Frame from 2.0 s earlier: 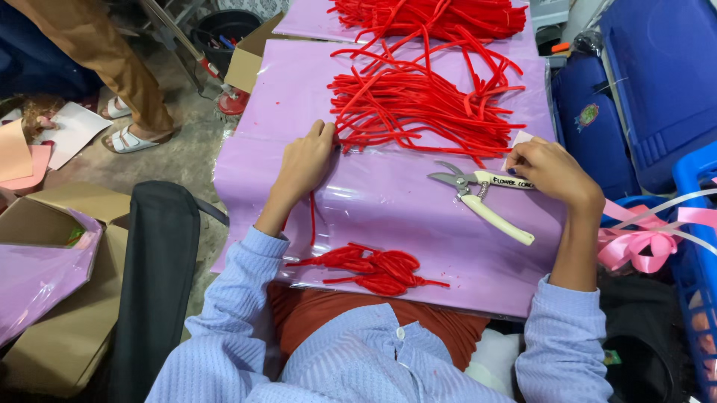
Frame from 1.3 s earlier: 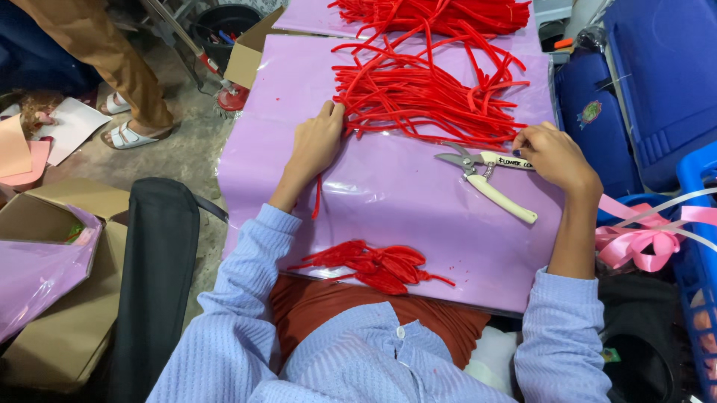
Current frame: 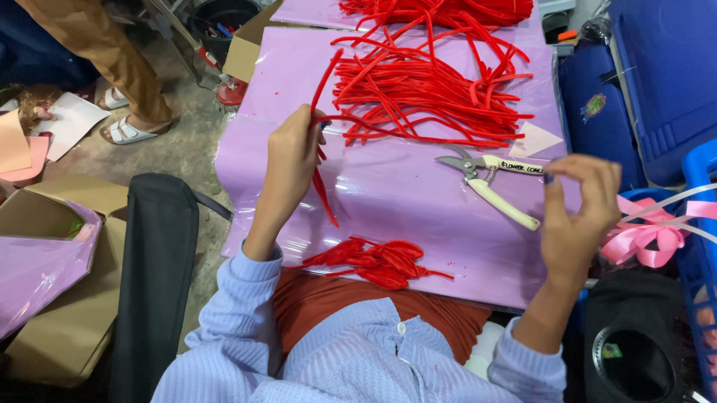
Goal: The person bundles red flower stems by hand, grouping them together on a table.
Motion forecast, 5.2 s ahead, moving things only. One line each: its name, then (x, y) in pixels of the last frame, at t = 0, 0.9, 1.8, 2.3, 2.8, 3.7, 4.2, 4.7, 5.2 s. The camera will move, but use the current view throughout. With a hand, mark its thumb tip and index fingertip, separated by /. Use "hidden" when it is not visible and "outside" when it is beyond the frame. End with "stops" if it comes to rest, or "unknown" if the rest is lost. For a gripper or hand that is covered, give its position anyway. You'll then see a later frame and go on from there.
small bunch of red pipe cleaner stems: (317, 140) (387, 180) (491, 223) (470, 224) (501, 217) (478, 242) (471, 246) (463, 248) (445, 226)
left hand: (315, 126)/(317, 134) (405, 169)/(416, 162) (366, 149)/(394, 144) (426, 189)/(441, 175) (417, 184)/(423, 162) (453, 222)/(454, 206) (452, 225)/(453, 208) (448, 220)/(449, 206) (406, 185)/(406, 186)
right hand: (554, 170)/(548, 172) (488, 183)/(477, 165) (500, 203)/(481, 186) (441, 217)/(445, 212) (499, 212)/(488, 202) (463, 224)/(475, 226) (457, 229)/(463, 234) (453, 225)/(455, 231) (429, 223)/(440, 208)

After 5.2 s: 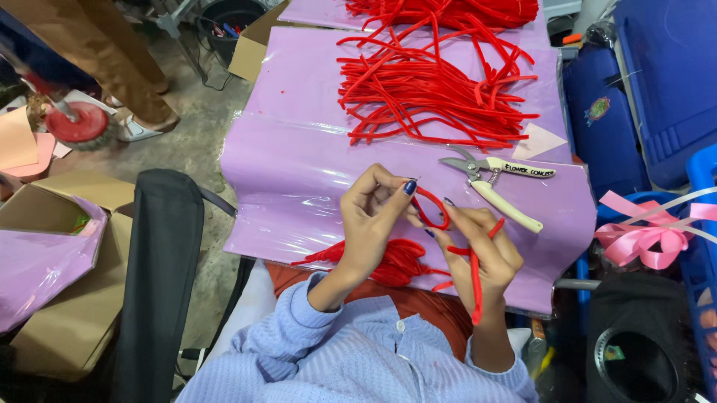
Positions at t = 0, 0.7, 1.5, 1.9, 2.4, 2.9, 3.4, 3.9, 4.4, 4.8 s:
small bunch of red pipe cleaner stems: (448, 226) (447, 229) (458, 233) (447, 239) (448, 245) (439, 238) (419, 202) (469, 234) (468, 235) (467, 241)
left hand: (410, 185)/(410, 186) (407, 190)/(409, 193) (462, 235)/(464, 206) (458, 237)/(463, 226) (456, 246)/(464, 241) (441, 238)/(439, 245) (341, 201)/(353, 200) (431, 218)/(432, 220) (455, 227)/(462, 217) (461, 237)/(468, 226)
right hand: (433, 222)/(444, 208) (434, 218)/(434, 219) (436, 228)/(437, 241) (427, 245)/(418, 244) (415, 256)/(408, 258) (431, 242)/(437, 256) (453, 206)/(438, 210) (526, 216)/(515, 207) (472, 229)/(482, 225) (464, 237)/(478, 238)

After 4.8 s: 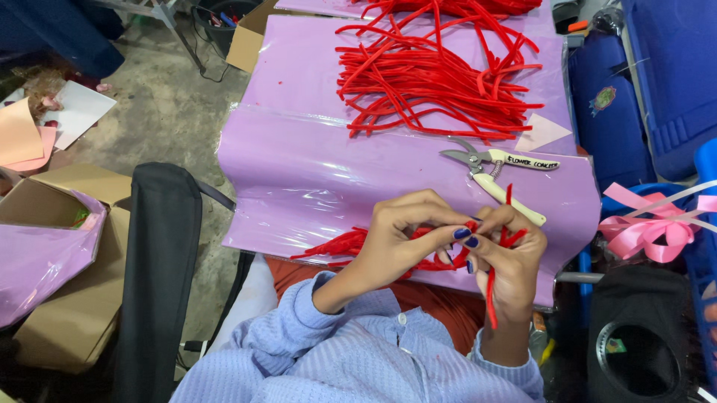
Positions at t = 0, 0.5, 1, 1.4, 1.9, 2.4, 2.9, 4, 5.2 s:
small bunch of red pipe cleaner stems: (468, 235) (465, 247) (438, 205) (445, 214) (449, 216) (469, 236) (486, 249) (470, 246) (457, 224)
left hand: (462, 231)/(469, 219) (462, 245)/(468, 231) (415, 181)/(416, 175) (427, 193)/(430, 189) (430, 194)/(436, 191) (414, 193)/(424, 196) (464, 247)/(461, 239) (470, 232)/(481, 224) (454, 211)/(454, 208)
right hand: (465, 230)/(479, 232) (465, 239)/(472, 235) (441, 234)/(460, 200) (438, 227)/(451, 207) (453, 224)/(457, 223) (587, 214)/(546, 233) (593, 198)/(583, 222) (493, 215)/(489, 164) (489, 212)/(498, 169)

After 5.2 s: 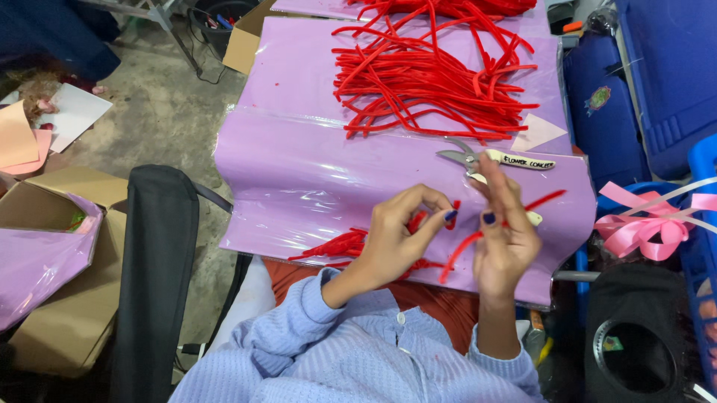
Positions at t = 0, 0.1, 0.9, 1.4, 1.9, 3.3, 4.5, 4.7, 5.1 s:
small bunch of red pipe cleaner stems: (454, 224) (450, 215) (461, 213) (472, 220) (439, 212) (433, 205) (429, 204) (434, 201) (409, 206)
left hand: (451, 211)/(451, 209) (442, 206)/(443, 204) (452, 213)/(448, 188) (456, 217)/(456, 189) (422, 185)/(434, 183) (417, 183)/(417, 177) (418, 181)/(417, 177) (431, 191)/(431, 175) (417, 183)/(430, 185)
right hand: (486, 212)/(494, 169) (475, 216)/(469, 196) (456, 211)/(460, 199) (512, 197)/(516, 183) (483, 205)/(474, 195) (429, 219)/(445, 195) (435, 212)/(435, 213) (441, 212)/(443, 214) (424, 219)/(433, 211)

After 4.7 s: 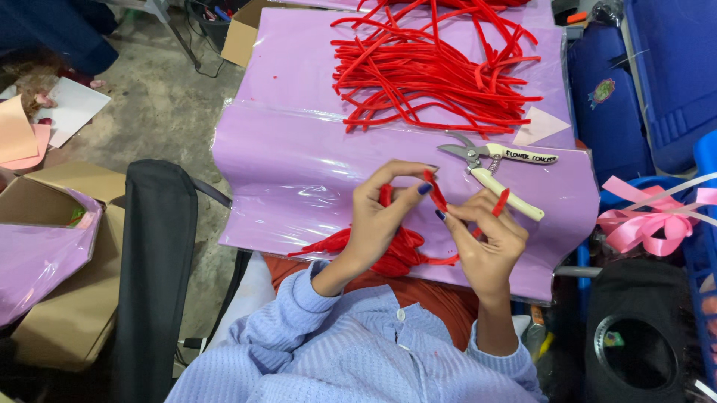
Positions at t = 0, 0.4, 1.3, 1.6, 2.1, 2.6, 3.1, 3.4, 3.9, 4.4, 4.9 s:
small bunch of red pipe cleaner stems: (435, 196) (409, 201) (423, 207) (420, 205) (423, 205) (425, 199) (425, 218) (431, 220) (426, 218) stops
left hand: (432, 186)/(431, 170) (417, 178)/(431, 179) (434, 196)/(441, 182) (429, 190)/(432, 180) (435, 198)/(432, 195) (423, 186)/(423, 181) (445, 200)/(445, 193) (440, 201)/(443, 194) (437, 200)/(436, 196) (434, 204)/(432, 198) (439, 203)/(442, 196)
right hand: (441, 207)/(443, 209) (424, 214)/(433, 207) (507, 192)/(528, 159) (496, 190)/(550, 150) (532, 181)/(517, 156) (523, 188)/(519, 158) (466, 213)/(470, 192) (459, 215)/(467, 209) (449, 216)/(457, 216) (444, 216)/(450, 219) (445, 216)/(451, 220)

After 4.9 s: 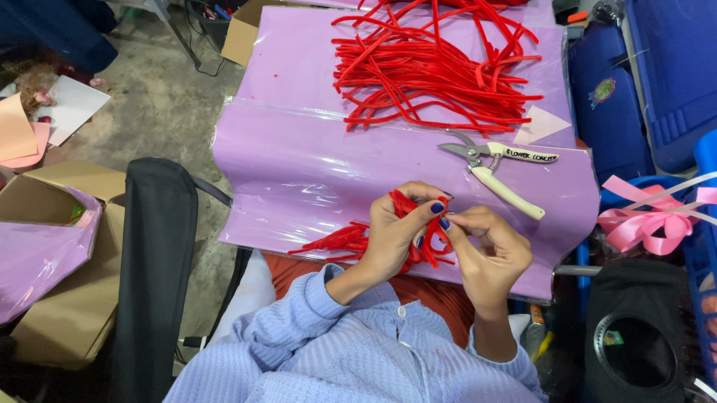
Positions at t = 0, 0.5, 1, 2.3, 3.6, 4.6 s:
small bunch of red pipe cleaner stems: (423, 217) (424, 221) (409, 200) (410, 195) (412, 204) (373, 183)
left hand: (440, 203)/(442, 196) (447, 206)/(446, 201) (399, 175)/(400, 177) (399, 177)/(402, 180) (428, 181)/(437, 177) (375, 156)/(385, 147)
right hand: (446, 215)/(451, 219) (447, 216)/(449, 220) (430, 214)/(440, 191) (444, 208)/(450, 195) (433, 208)/(438, 200) (502, 146)/(518, 114)

